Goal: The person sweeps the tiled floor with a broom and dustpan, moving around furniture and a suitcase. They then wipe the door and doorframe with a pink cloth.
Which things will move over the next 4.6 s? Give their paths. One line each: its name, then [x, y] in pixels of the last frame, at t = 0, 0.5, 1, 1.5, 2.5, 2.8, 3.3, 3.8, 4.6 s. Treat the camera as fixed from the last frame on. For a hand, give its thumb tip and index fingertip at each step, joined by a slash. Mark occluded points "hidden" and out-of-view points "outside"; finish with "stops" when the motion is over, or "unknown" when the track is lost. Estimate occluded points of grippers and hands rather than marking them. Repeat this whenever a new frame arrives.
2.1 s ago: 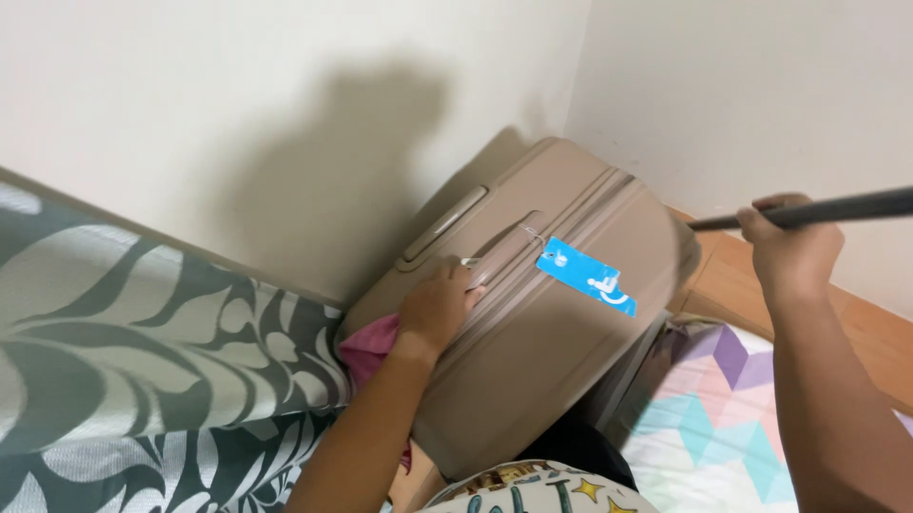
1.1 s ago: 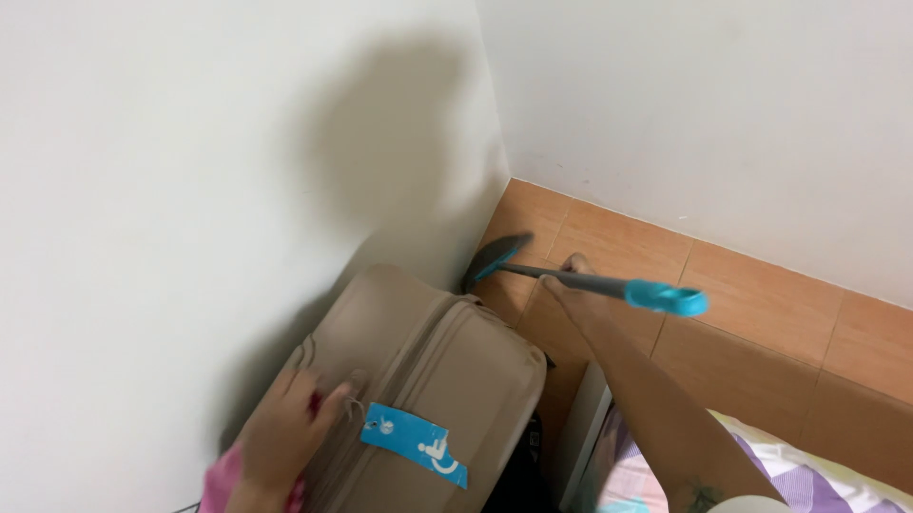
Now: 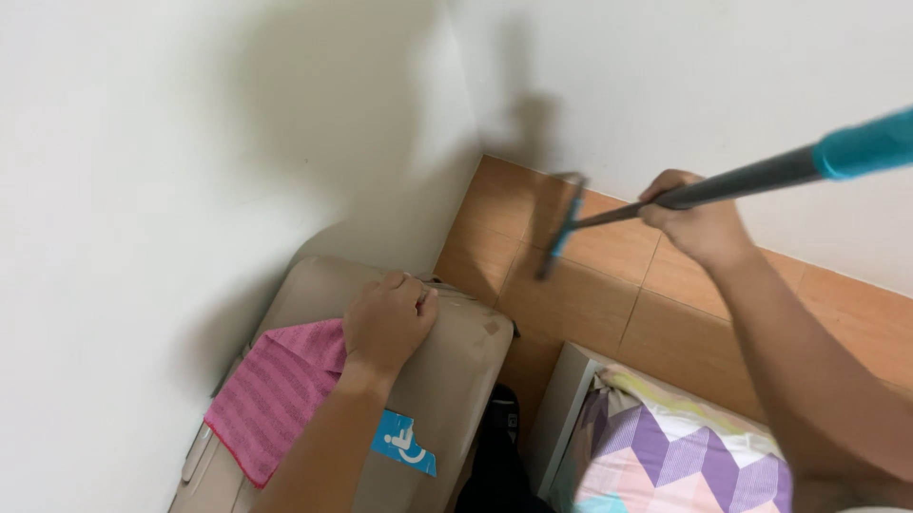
grey and teal broom: [642, 209] [624, 261] [788, 300] [706, 351] [675, 351] [704, 345] [763, 273] [679, 250] outside
beige hard-shell suitcase: [364, 385] [359, 376] [358, 376] [386, 310] [440, 169] [454, 155] [485, 125] [485, 125] hidden
pink striped cloth: [278, 395] [274, 394] [291, 377] [348, 301] [403, 146] [403, 141] [410, 129] [409, 119] outside
left hand: [430, 294]/[415, 299] [430, 293]/[418, 296] [454, 279]/[437, 285] [532, 289]/[509, 216] [576, 188]/[557, 107] [576, 181]/[558, 103] [565, 170]/[546, 97] [553, 172]/[543, 99] outside
right hand: [637, 218]/[640, 210] [620, 272]/[624, 264] [780, 310]/[791, 304] [714, 366]/[721, 353] [668, 371]/[678, 358] [692, 351]/[705, 340] [720, 279]/[719, 268] [665, 254]/[678, 241] outside

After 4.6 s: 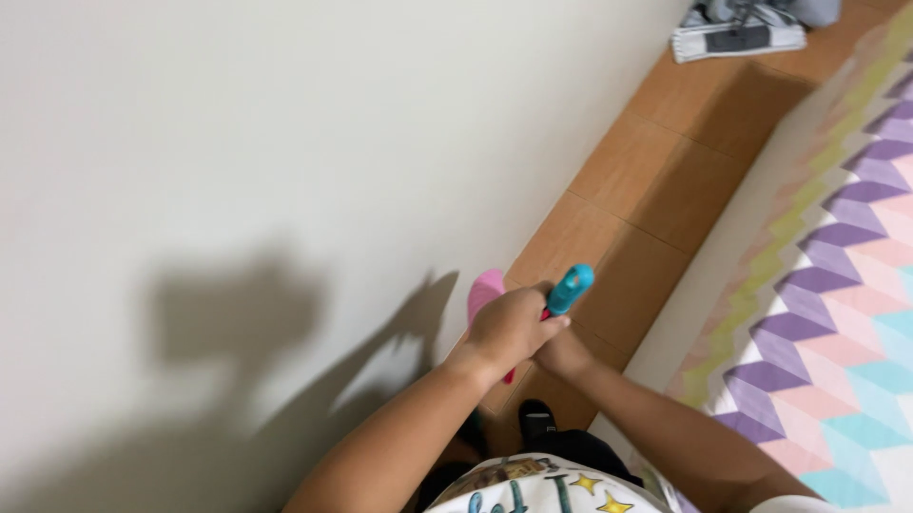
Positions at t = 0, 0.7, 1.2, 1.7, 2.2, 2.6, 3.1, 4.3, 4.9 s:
grey and teal broom: [542, 316] [607, 222] [671, 298] [670, 324] [691, 195] [758, 157] [737, 171] outside outside
pink striped cloth: [486, 296] [542, 198] [681, 218] [592, 326] [607, 202] [727, 133] [729, 132] outside outside
left hand: [565, 317]/[552, 306] [626, 246]/[634, 222] [805, 287]/[774, 281] [737, 306]/[726, 307] [669, 243]/[708, 234] [813, 211]/[824, 181] [834, 136]/[842, 110] outside outside
right hand: [511, 338]/[511, 324] [612, 252]/[614, 239] [677, 303]/[694, 292] [671, 323]/[679, 320] [673, 231]/[676, 217] [729, 213]/[733, 193] [706, 183]/[715, 163] [840, 45]/[845, 33] outside

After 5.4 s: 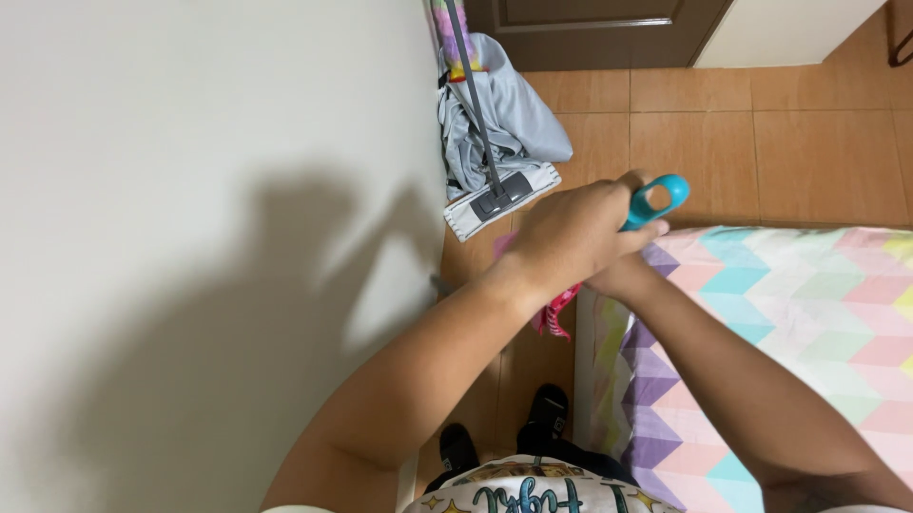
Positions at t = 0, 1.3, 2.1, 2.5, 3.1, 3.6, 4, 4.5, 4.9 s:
grey and teal broom: [599, 228] [603, 101] [649, 125] [658, 100] [628, 84] [654, 63] [616, 130] [708, 91] [711, 59]
pink striped cloth: [549, 302] [522, 97] [451, 70] [450, 17] outside outside outside outside [446, 38]
flat mop with grey pole: [478, 121] [478, 121] outside outside outside outside outside outside outside
left hand: [661, 229]/[643, 192] [602, 105]/[617, 69] [440, 8]/outside outside outside outside outside outside outside
right hand: [556, 254]/[553, 232] [609, 127]/[612, 119] [641, 128]/[651, 123] [661, 102]/[673, 101] [615, 86]/[622, 85] [655, 64]/[667, 62] [609, 128]/[614, 131] [713, 77]/[722, 68] [716, 59]/[721, 50]

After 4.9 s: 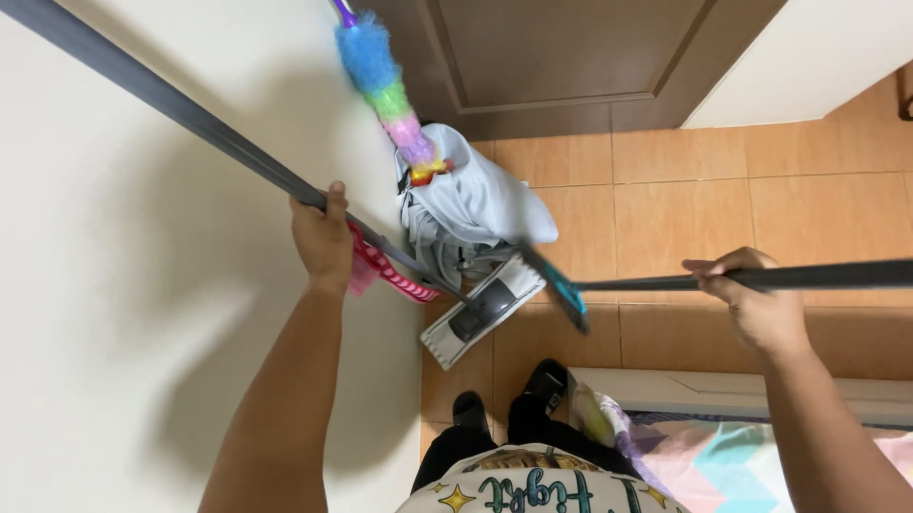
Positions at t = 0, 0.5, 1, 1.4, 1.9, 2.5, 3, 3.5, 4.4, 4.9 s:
grey and teal broom: [699, 282] [679, 271] [658, 183] [576, 115] [691, 146] [792, 172] [814, 184] [837, 245] outside outside
pink striped cloth: [381, 268] [368, 251] [400, 202] [432, 217] [444, 250] [524, 235] [553, 222] [699, 98] outside outside
flat mop with grey pole: [325, 204] [320, 174] [336, 102] [327, 81] stops
left hand: [339, 182]/[329, 192] [329, 178]/[312, 173] [377, 143]/[346, 125] [432, 176]/[421, 167] [459, 201]/[450, 197] [543, 186]/[532, 180] [582, 177]/[571, 169] [779, 49]/[771, 38] outside outside
right hand: [705, 281]/[710, 277] [664, 276]/[667, 267] [655, 191]/[659, 189] [575, 120]/[581, 115] [698, 143]/[708, 139] [803, 170]/[807, 162] [805, 186]/[812, 180] [818, 255]/[819, 243] [852, 127]/[886, 100] outside

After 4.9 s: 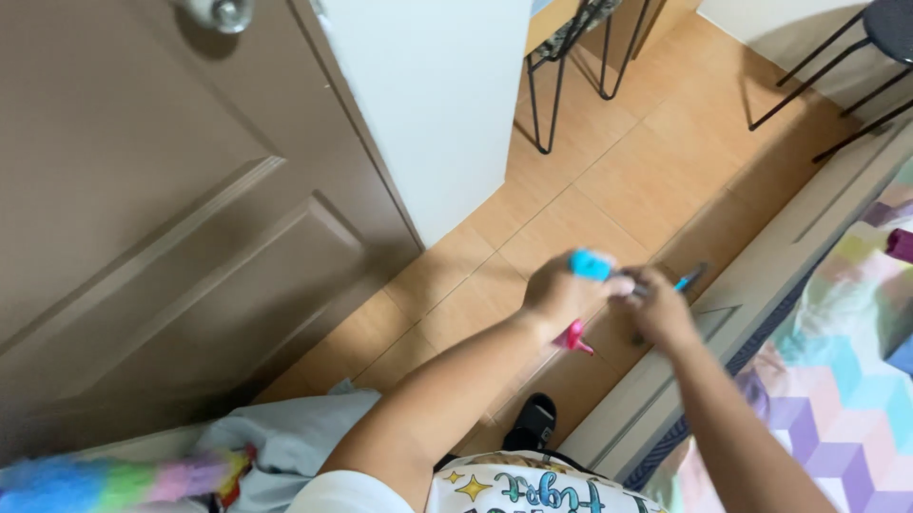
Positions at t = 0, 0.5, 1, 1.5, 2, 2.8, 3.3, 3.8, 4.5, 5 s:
grey and teal broom: [635, 289] [593, 285] [677, 222] [601, 245] [518, 308] [524, 343] [487, 371] [528, 316] [546, 326] [585, 221]
pink striped cloth: [572, 336] [544, 366] [616, 292] [476, 337] [413, 303] [328, 202] [337, 178] [345, 157] [373, 113] hidden
brown panelled door: [185, 228] [185, 228] [185, 228] [185, 228] [185, 228] [185, 228] [185, 228] [134, 267] [127, 272] hidden
left hand: [633, 291]/[618, 276] [609, 319]/[596, 295] [702, 319]/[679, 260] [495, 258]/[468, 227] [415, 209]/[372, 176] [330, 38]/[301, 24] unknown
right hand: [614, 296]/[619, 274] [574, 295]/[570, 289] [660, 250]/[653, 251] [599, 248]/[589, 256] [516, 333]/[514, 324] [520, 334]/[516, 353] [482, 386]/[479, 381] [525, 326]/[527, 323] [560, 332]/[557, 328] [593, 224]/[590, 223]

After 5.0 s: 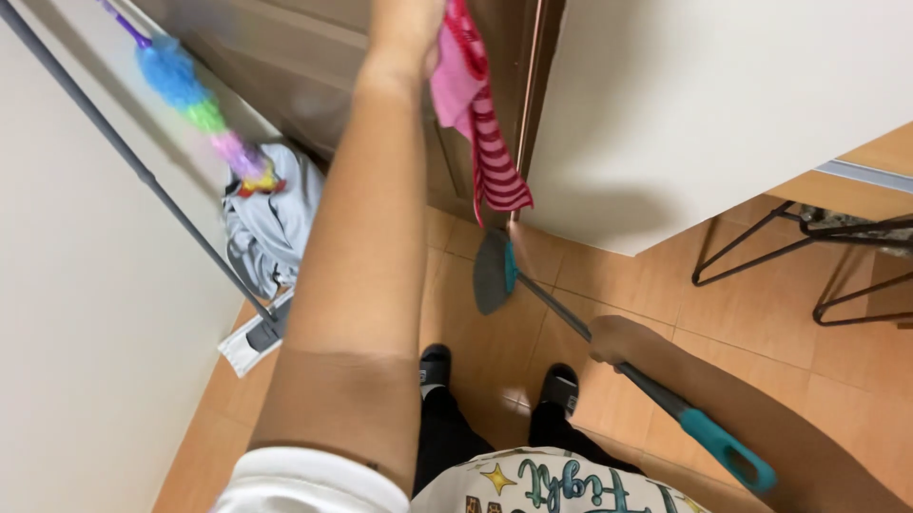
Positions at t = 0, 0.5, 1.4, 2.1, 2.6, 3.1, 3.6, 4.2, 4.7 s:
grey and teal broom: [599, 343] [603, 390] [619, 328] [702, 323] [546, 248] [469, 183] [515, 148] [447, 130] [467, 131]
pink striped cloth: hidden hidden [241, 409] [412, 339] [375, 383] [367, 383] stops
brown panelled door: hidden hidden [238, 253] [217, 261] [201, 315] [150, 351] [179, 385] [205, 403] [195, 403]
right hand: [598, 353]/[600, 349] [617, 401]/[610, 391] [646, 335]/[640, 326] [707, 328]/[718, 331] [541, 252]/[552, 254] [465, 189]/[471, 190] [530, 119]/[524, 144] [446, 143]/[450, 143] [465, 144]/[472, 146]

